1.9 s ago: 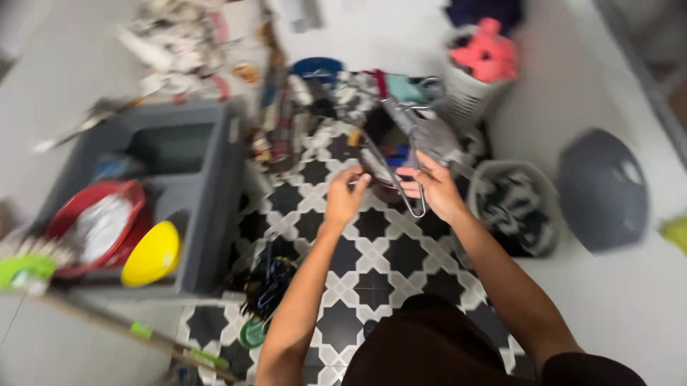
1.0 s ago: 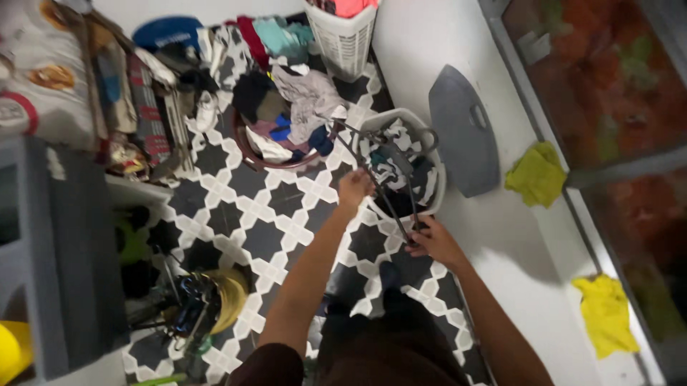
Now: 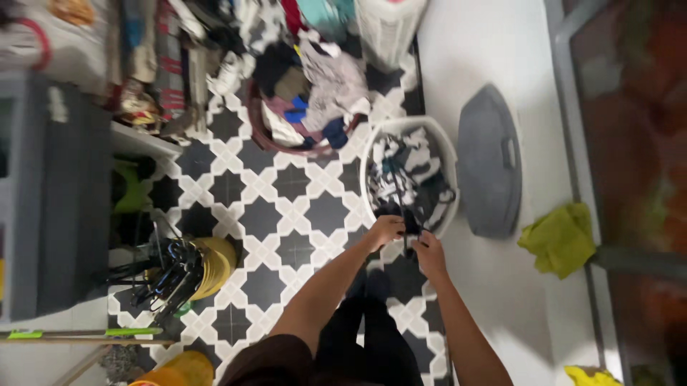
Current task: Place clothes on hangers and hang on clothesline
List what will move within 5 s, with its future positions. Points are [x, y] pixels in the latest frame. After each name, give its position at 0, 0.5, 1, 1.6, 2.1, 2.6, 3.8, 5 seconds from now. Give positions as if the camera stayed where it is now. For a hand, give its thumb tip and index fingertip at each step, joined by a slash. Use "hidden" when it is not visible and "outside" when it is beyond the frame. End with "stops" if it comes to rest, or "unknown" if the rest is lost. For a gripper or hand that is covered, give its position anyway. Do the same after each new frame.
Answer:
light gray T-shirt: [335, 88] [335, 88] [335, 88] [336, 88] [335, 82] [306, 54] [262, 137] [297, 258]
left hand: [407, 226]/[403, 219] [319, 255]/[319, 251] [286, 243]/[283, 247] [316, 129]/[314, 131] [317, 123]/[318, 127] [262, 39]/[265, 41] [235, 96]/[227, 92] [266, 229]/[263, 217]
right hand: [412, 239]/[424, 231] [390, 264]/[389, 254] [361, 230]/[362, 229] [347, 130]/[353, 130] [346, 111]/[349, 115] [337, 27]/[340, 25] [220, 22]/[224, 12] [264, 222]/[264, 211]

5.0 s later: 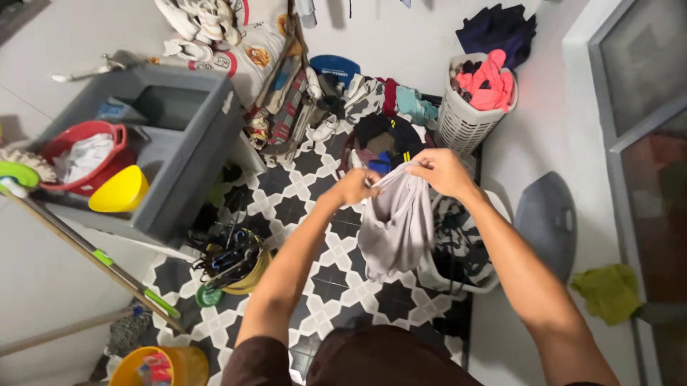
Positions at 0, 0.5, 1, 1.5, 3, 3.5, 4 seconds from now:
dark gray plastic hanger: [459, 264] [459, 264] [459, 264] [457, 264] [478, 85] [410, 112] [389, 128]
light gray T-shirt: [397, 223] [381, 219] [415, 218] [421, 226] [412, 196] [376, 182] [362, 183]
left hand: [384, 193]/[384, 186] [353, 199]/[349, 197] [405, 189]/[404, 191] [421, 209]/[417, 212] [431, 123]/[432, 131] [374, 88]/[379, 104] [329, 89]/[334, 94]
right hand: [409, 170]/[410, 163] [416, 163]/[421, 164] [448, 213]/[452, 208] [466, 263]/[474, 263] [504, 113]/[506, 108] [449, 123]/[452, 121] [435, 134]/[434, 121]

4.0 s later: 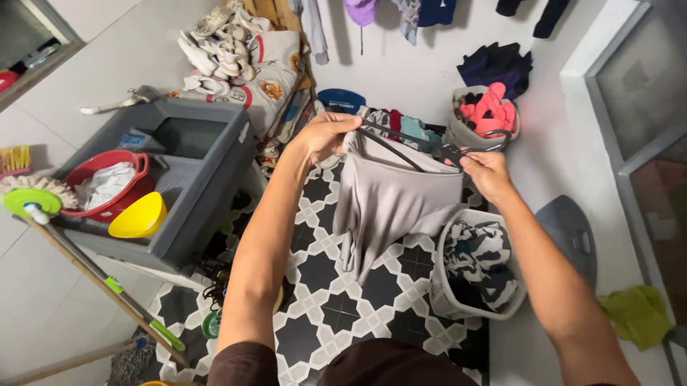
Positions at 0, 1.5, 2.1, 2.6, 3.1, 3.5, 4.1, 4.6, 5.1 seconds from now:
dark gray plastic hanger: [421, 152] [417, 168] [416, 150] [391, 133] [364, 118] [337, 94] [300, 16] outside outside
light gray T-shirt: [392, 206] [409, 224] [404, 215] [385, 194] [368, 191] [352, 171] [313, 94] [286, 40] outside
left hand: [362, 117]/[364, 122] [378, 171]/[380, 162] [370, 153]/[375, 148] [346, 137]/[351, 130] [303, 135]/[306, 126] [293, 111]/[296, 106] [268, 45]/[271, 42] [257, 13]/outside outside
right hand: [460, 157]/[458, 146] [443, 163]/[439, 155] [480, 187]/[479, 163] [468, 168]/[470, 138] [434, 133]/[431, 121] [417, 103]/[413, 97] [352, 46]/[332, 40] outside outside

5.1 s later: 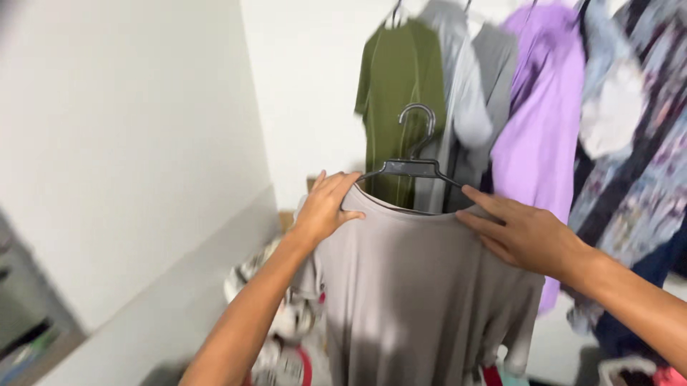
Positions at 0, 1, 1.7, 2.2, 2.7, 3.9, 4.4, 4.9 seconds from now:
dark gray plastic hanger: [410, 178] outside [353, 7] [358, 17] [361, 25] hidden hidden hidden
light gray T-shirt: [419, 295] [383, 78] [368, 86] [373, 91] [379, 103] [436, 177] [436, 177] hidden
left hand: [365, 220]/[359, 175] [368, 38]/outside [369, 57]/[364, 25] [371, 66]/[367, 41] [373, 72]/[368, 41] [550, 353]/[540, 312] unknown
right hand: [486, 235]/[464, 216] outside [377, 37]/[374, 28] [379, 52]/[377, 38] [405, 52]/[410, 34] [626, 337]/[613, 300] unknown

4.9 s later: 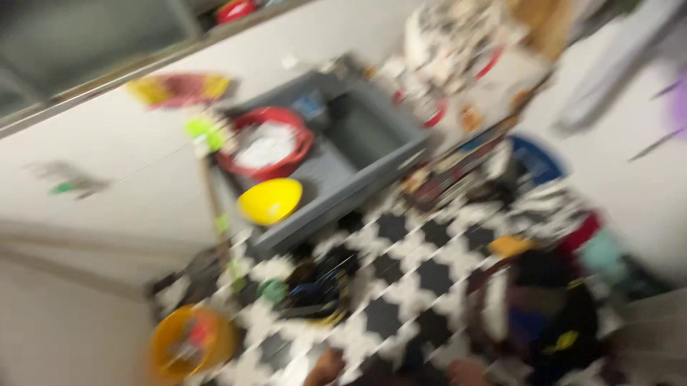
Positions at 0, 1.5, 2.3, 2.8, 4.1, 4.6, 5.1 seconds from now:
gray plastic hanger: hidden hidden [325, 298] [323, 293] [444, 209] outside outside
left hand: [355, 365]/[351, 367] outside [301, 294]/[298, 288] [294, 286]/[295, 285] [416, 294]/[412, 269] outside outside
right hand: [449, 373]/[448, 380] outside [348, 283]/[345, 278] [344, 276]/[341, 275] [434, 263]/[448, 242] outside outside

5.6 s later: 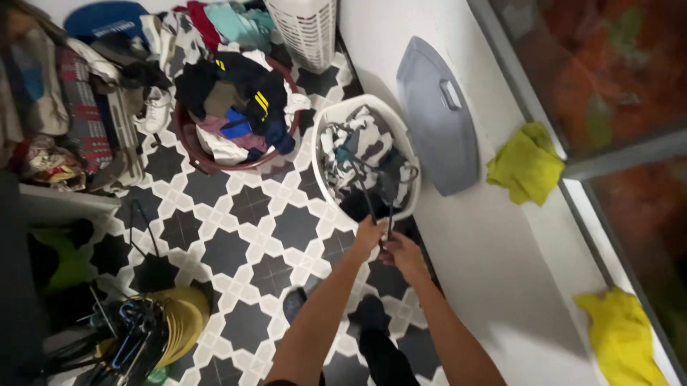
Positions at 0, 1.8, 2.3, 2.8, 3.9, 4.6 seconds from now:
gray plastic hanger: [378, 198] [395, 181] stops
maroon shorts with dark and blue trim: [233, 128] [233, 128] [233, 128] [233, 128] [157, 79] [138, 176]
left hand: [387, 220]/[381, 221] outside [232, 212]/[234, 212] [239, 150]/[237, 155] [143, 49]/[141, 53] [61, 112]/[67, 102]
right hand: [386, 243]/[391, 232] [264, 338]/[270, 335] [249, 197]/[251, 196] [258, 134]/[260, 130] [193, 50]/[199, 42] [201, 121]/[199, 84]

